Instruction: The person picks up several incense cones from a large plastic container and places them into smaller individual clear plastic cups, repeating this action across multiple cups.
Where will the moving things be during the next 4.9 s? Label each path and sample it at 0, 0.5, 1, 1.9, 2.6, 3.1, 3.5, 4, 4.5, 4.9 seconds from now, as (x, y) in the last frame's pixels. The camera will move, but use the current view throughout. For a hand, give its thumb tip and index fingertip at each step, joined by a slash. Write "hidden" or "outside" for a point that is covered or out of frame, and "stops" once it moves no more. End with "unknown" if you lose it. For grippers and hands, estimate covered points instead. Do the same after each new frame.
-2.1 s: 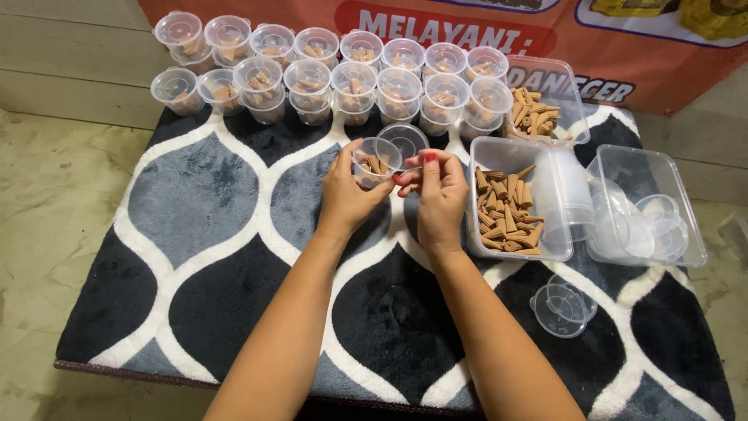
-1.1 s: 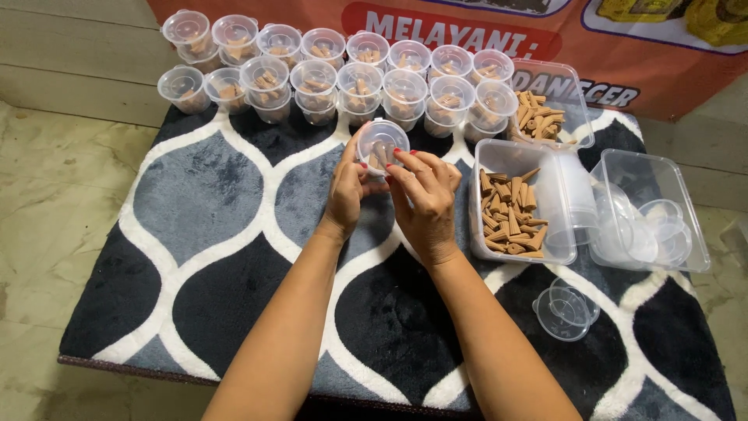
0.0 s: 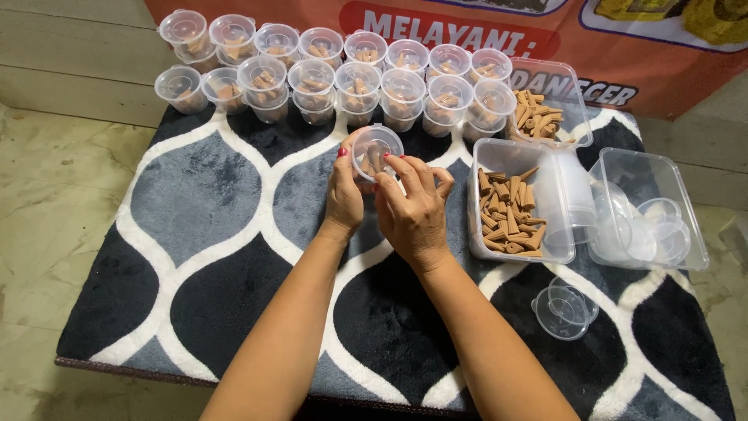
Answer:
clear plastic cup filled with incense cones: (375, 159) (379, 167) (386, 174) (384, 171) (397, 177) (383, 175) (383, 179) (370, 192) (367, 194) (372, 170)
round clear plastic lid: (378, 152) (380, 162) (389, 171) (385, 167) (398, 175) (383, 173) (383, 175) (371, 179) (369, 182) (373, 168)
left hand: (341, 148)/(368, 125) (352, 148)/(374, 137) (359, 152)/(389, 145) (356, 148)/(375, 140) (374, 158)/(393, 150) (365, 147)/(384, 147) (361, 152)/(380, 159) (364, 166)/(382, 179) (355, 167)/(372, 181) (349, 143)/(370, 148)
right hand: (381, 183)/(376, 179) (396, 172)/(395, 170) (411, 162)/(404, 159) (407, 165)/(402, 164) (423, 156)/(407, 150) (405, 159)/(393, 150) (403, 163)/(388, 163) (380, 192)/(371, 179) (366, 217)/(356, 185) (390, 193)/(383, 164)

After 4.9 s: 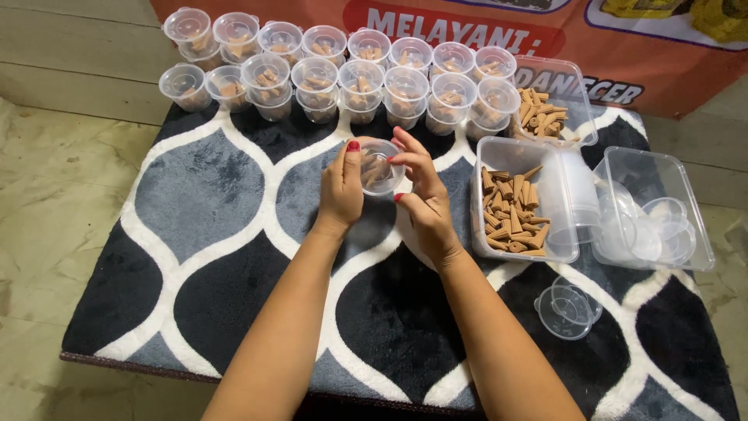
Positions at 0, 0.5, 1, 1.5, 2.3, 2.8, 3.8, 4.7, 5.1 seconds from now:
clear plastic cup filled with incense cones: (376, 168) (397, 183) (404, 184) (397, 186) (413, 176) (411, 177) (389, 176) (401, 169) (399, 175)
round clear plastic lid: (378, 166) (398, 181) (405, 182) (395, 175) (416, 172) (413, 173) (390, 173) (402, 165) (399, 172)
left hand: (353, 141)/(375, 146) (376, 158)/(402, 154) (384, 159)/(407, 158) (395, 165)/(404, 162) (376, 155)/(398, 154) (380, 158)/(405, 167) (374, 158)/(384, 154) (389, 168)/(387, 145) (384, 164)/(392, 155)
right hand: (394, 192)/(388, 162) (435, 159)/(400, 157) (427, 158)/(402, 177) (423, 173)/(411, 168) (450, 161)/(424, 166) (454, 171)/(435, 172) (398, 167)/(408, 161) (406, 165)/(417, 160) (408, 165)/(419, 164)

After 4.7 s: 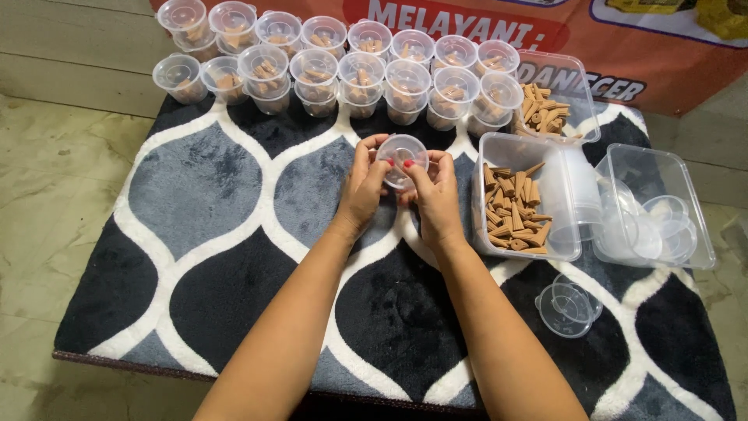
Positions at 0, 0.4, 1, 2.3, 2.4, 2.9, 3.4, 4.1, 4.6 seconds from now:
left hand: (389, 164)/(387, 140) (384, 159)/(392, 150) (387, 163)/(381, 149) (392, 161)/(382, 145) (388, 158)/(385, 147) (387, 156)/(388, 139) (387, 156)/(398, 151) (395, 162)/(387, 136) (413, 184)/(385, 134)

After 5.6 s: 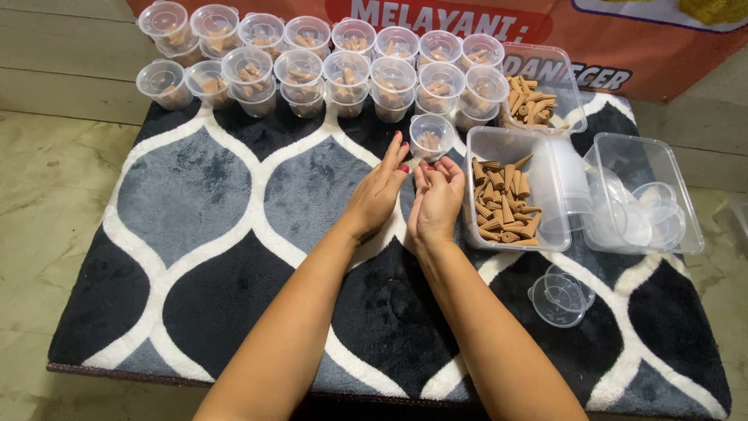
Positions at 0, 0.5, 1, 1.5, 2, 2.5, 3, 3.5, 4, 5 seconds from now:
clear plastic cup without lid: (576, 212) (576, 212) (576, 212) (576, 212) (576, 212) (576, 212) (576, 212) (575, 216) (622, 245) (429, 170)
left hand: (402, 172)/(400, 132) (400, 163)/(410, 134) (398, 159)/(414, 135) (377, 159)/(397, 174) (379, 164)/(393, 177) (377, 158)/(395, 175) (375, 149)/(396, 170) (387, 151)/(415, 172) (399, 158)/(410, 150) (445, 196)/(419, 146)
right hand: (426, 169)/(445, 157) (408, 179)/(404, 168) (405, 175)/(399, 165) (392, 176)/(382, 160) (393, 175)/(382, 162) (391, 174)/(382, 161) (404, 180)/(393, 173) (585, 230)/(579, 215) (666, 238)/(662, 245) (490, 176)/(474, 180)

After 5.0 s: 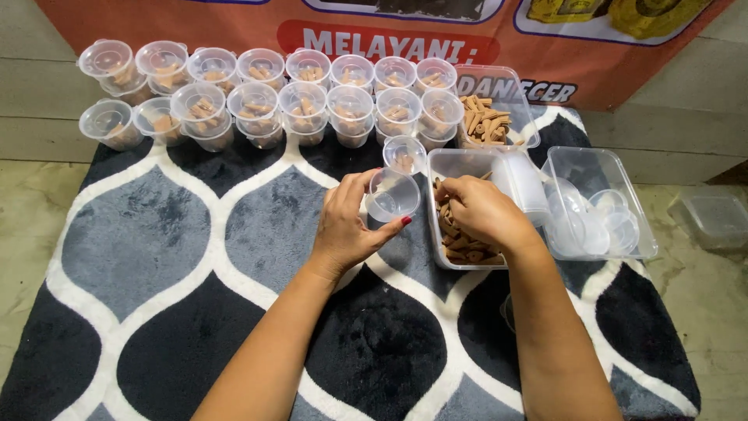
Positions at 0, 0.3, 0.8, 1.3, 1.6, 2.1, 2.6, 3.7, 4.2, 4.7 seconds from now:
clear plastic cup without lid: (392, 196) (396, 201) (398, 203) (399, 203) (402, 209) (401, 214) (402, 212) (406, 219) stops
brown incense cone: hidden hidden hidden hidden (459, 186) (403, 227) (402, 223) (409, 232) stops
left hand: (409, 221)/(379, 173) (412, 225)/(385, 175) (413, 228)/(388, 177) (414, 231)/(390, 179) (416, 238)/(398, 182) (414, 250)/(404, 191) (412, 243)/(397, 186) (418, 254)/(410, 192) stops
right hand: (452, 196)/(438, 201) (454, 200)/(445, 205) (446, 204)/(432, 195) (448, 202)/(438, 203) (463, 189)/(446, 183) (412, 236)/(416, 244) (501, 241)/(491, 254) (416, 218)/(413, 218) (410, 220)/(412, 229) (475, 222)/(473, 223)

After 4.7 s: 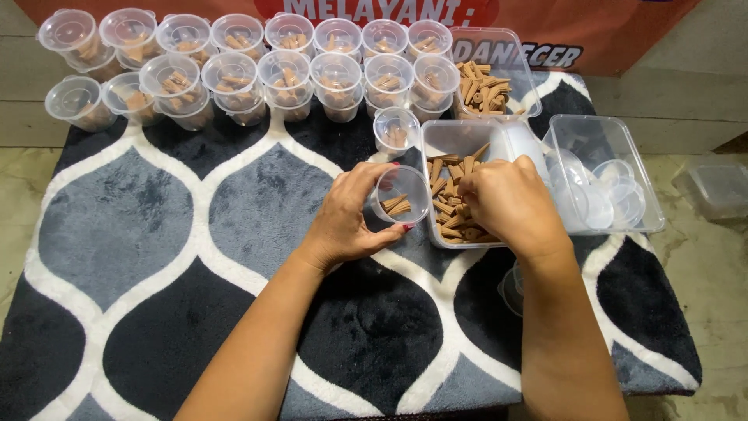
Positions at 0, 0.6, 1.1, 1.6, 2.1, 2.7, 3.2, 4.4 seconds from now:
right hand: (470, 199)/(468, 200) (458, 201)/(461, 191) (410, 191)/(412, 192) (395, 193)/(389, 197) (445, 162)/(443, 169) (471, 199)/(460, 197) (477, 207)/(465, 197) (452, 173)/(451, 173)

